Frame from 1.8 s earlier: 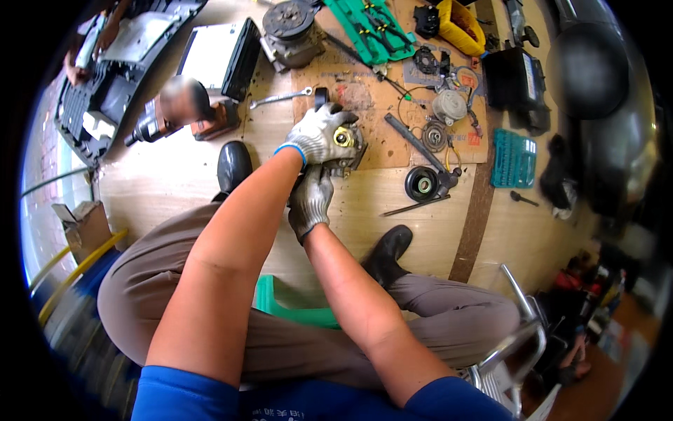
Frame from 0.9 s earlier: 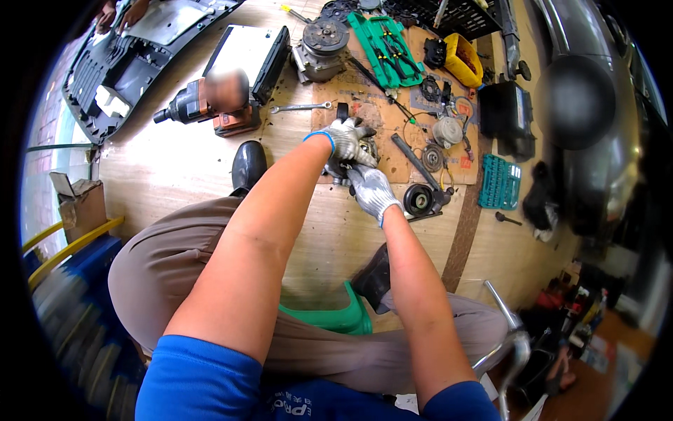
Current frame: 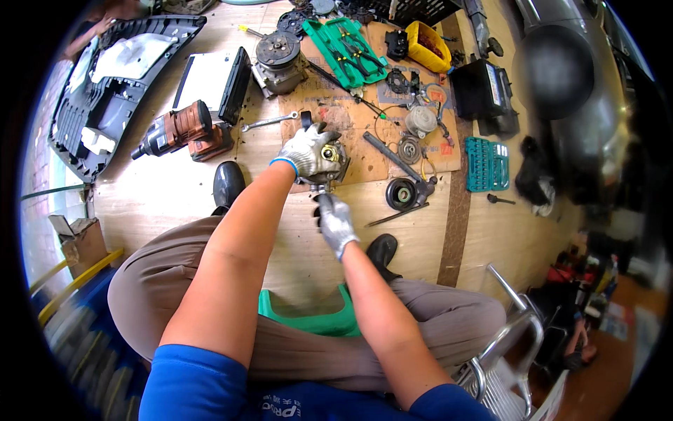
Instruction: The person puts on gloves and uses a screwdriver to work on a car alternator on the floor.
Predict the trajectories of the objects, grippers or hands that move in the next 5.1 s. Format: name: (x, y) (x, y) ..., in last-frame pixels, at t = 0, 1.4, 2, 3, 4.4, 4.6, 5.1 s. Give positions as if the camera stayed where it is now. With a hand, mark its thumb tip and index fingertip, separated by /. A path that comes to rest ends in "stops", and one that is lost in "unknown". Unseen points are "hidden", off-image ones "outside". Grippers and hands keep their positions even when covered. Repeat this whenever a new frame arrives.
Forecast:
small ratchet wrench with black handle: (321, 200) (336, 189) (341, 186) (357, 174) (353, 168) (349, 166) (339, 167)
right hand: (321, 193)/(316, 200) (333, 181)/(327, 187) (336, 181)/(340, 188) (355, 167)/(354, 175) (348, 162)/(350, 172) (344, 161)/(350, 172) (339, 161)/(338, 172)

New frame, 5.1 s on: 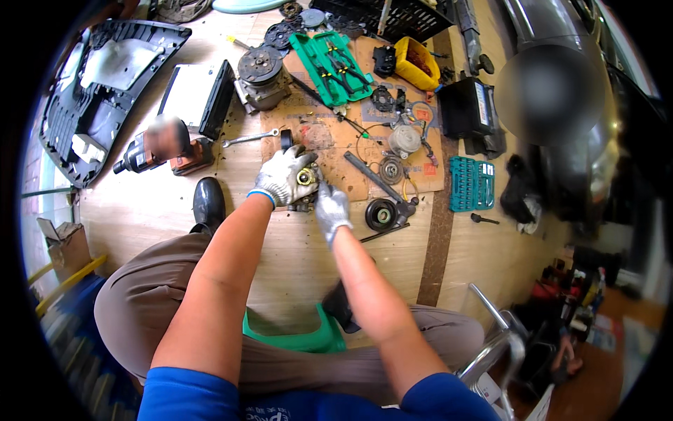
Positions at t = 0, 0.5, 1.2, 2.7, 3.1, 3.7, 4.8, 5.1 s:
grey metal alternator with black pulley: (303, 183) (306, 184) (307, 183) (307, 184) (305, 183) (304, 183) (303, 182) (286, 194)
small ratchet wrench with black handle: (321, 187) (335, 194) (330, 187) (329, 171) (327, 166) (320, 172) (327, 186) (293, 230)
left hand: (313, 184)/(311, 154) (317, 185)/(313, 155) (316, 185)/(313, 155) (316, 186)/(313, 156) (316, 185)/(312, 156) (314, 183)/(312, 154) (312, 192)/(277, 162) (281, 206)/(272, 159)
right hand: (320, 181)/(319, 192) (331, 183)/(330, 196) (323, 184)/(328, 190) (324, 165)/(328, 173) (318, 165)/(324, 167) (316, 160)/(323, 172) (325, 177)/(325, 180) (298, 214)/(292, 214)

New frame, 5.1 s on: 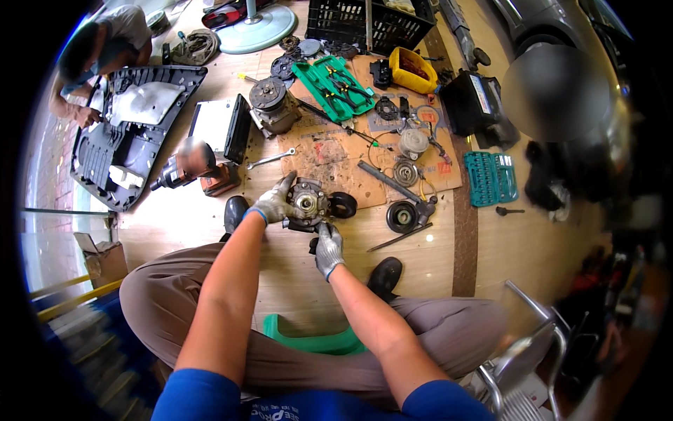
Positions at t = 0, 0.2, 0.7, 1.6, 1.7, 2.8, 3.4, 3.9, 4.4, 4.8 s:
small ratchet wrench with black handle: (318, 237) (329, 236) (346, 202) (336, 184) (332, 182) (337, 188) (333, 183) (329, 178) (329, 188) (336, 187)
left hand: (304, 214)/(293, 175) (315, 214)/(284, 182) (327, 203)/(304, 175) (324, 202)/(296, 179) (326, 200)/(299, 179) stops
right hand: (321, 222)/(316, 223) (329, 223)/(323, 225) (342, 198)/(345, 199) (330, 183)/(330, 182) (327, 182)/(328, 180) (327, 188)/(332, 184) (326, 180)/(332, 181) (329, 177)/(329, 177) (324, 189)/(335, 189) (338, 181)/(341, 179)

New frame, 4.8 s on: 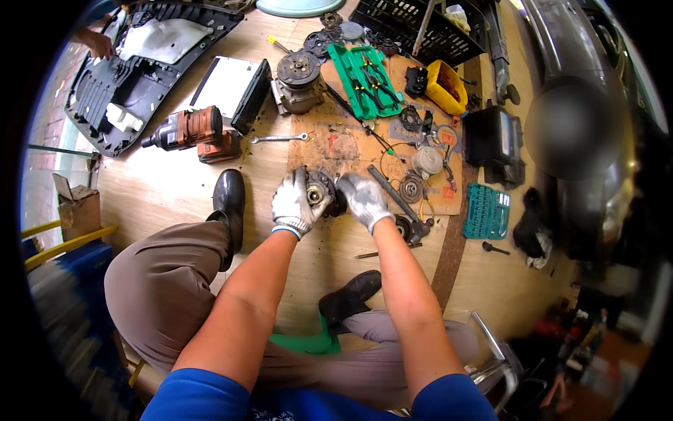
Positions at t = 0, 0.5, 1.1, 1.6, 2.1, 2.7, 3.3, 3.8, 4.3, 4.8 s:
small ratchet wrench with black handle: (343, 189) (345, 201) (337, 210) (346, 205) (343, 204) (349, 209) (343, 202) (335, 207) (337, 180) (326, 173)
right hand: (347, 184)/(350, 181) (341, 200)/(343, 195) (335, 202)/(339, 203) (339, 202)/(343, 200) (337, 202)/(343, 199) (344, 200)/(346, 202) (337, 202)/(343, 197) (332, 201)/(339, 203) (332, 178)/(332, 177) (321, 174)/(324, 171)

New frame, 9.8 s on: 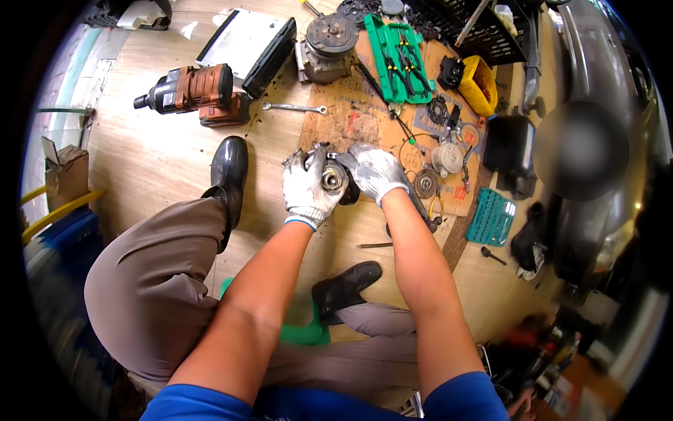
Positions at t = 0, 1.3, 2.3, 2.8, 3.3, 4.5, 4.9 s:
small ratchet wrench with black handle: (346, 160) (365, 172) (364, 170) (360, 172) (361, 173) (362, 189) (361, 190)
right hand: (339, 158)/(352, 163) (362, 175)/(370, 172) (372, 163)/(371, 160) (354, 169)/(371, 170) (354, 170)/(369, 171) (358, 189)/(367, 184) (357, 189)/(366, 189)

